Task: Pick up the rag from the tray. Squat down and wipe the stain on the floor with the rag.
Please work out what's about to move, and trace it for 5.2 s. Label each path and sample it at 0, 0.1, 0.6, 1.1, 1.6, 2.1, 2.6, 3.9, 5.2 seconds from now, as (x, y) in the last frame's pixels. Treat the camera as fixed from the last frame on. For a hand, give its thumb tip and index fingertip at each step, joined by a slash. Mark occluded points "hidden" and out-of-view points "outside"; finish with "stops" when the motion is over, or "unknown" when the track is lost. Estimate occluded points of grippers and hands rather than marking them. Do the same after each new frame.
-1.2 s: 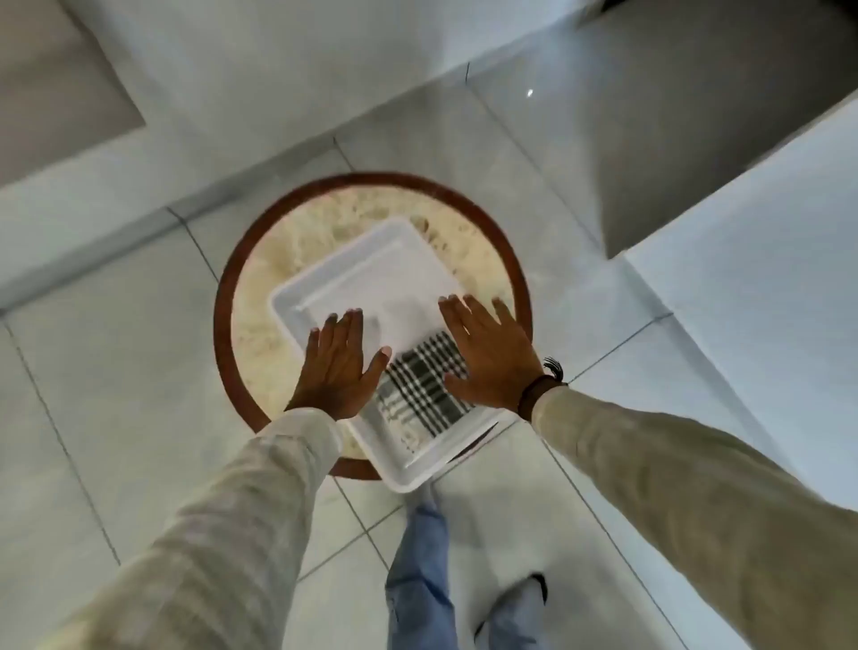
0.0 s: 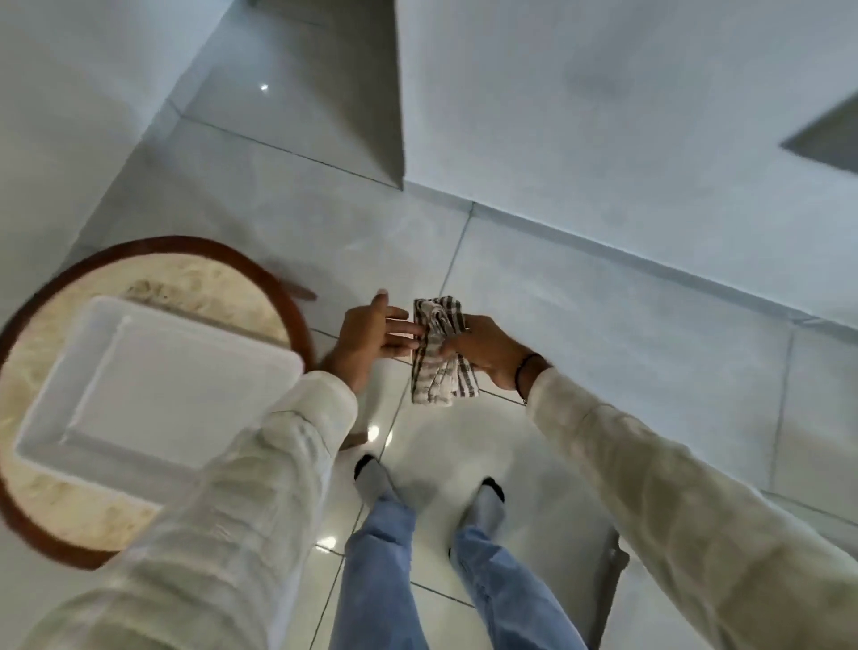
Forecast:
black and white checkered rag: (441, 351) (484, 357) (532, 377) (536, 371) (509, 378) (506, 359) (513, 358) (482, 344) (506, 351)
left hand: (382, 294)/(407, 321) (430, 310)/(436, 327) (461, 365)/(457, 343) (449, 368)/(442, 348) stops
right hand: (445, 361)/(436, 344) (494, 359)/(487, 352) (533, 373)/(532, 374) (527, 384)/(522, 360) (489, 384)/(497, 364) (491, 369)/(491, 351) (502, 367)/(499, 349) (475, 357)/(467, 338) (491, 355)/(495, 338)

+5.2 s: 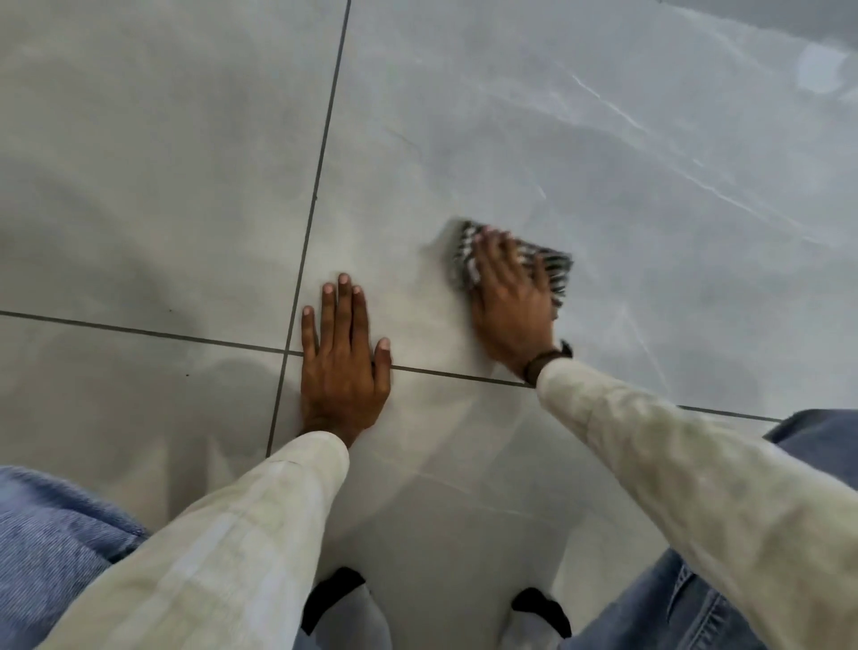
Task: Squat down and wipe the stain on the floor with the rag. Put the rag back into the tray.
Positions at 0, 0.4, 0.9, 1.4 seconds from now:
black and white checkered rag: (513, 268) (460, 352) hidden hidden
right hand: (478, 285)/(480, 241) (488, 374)/(466, 352) unknown

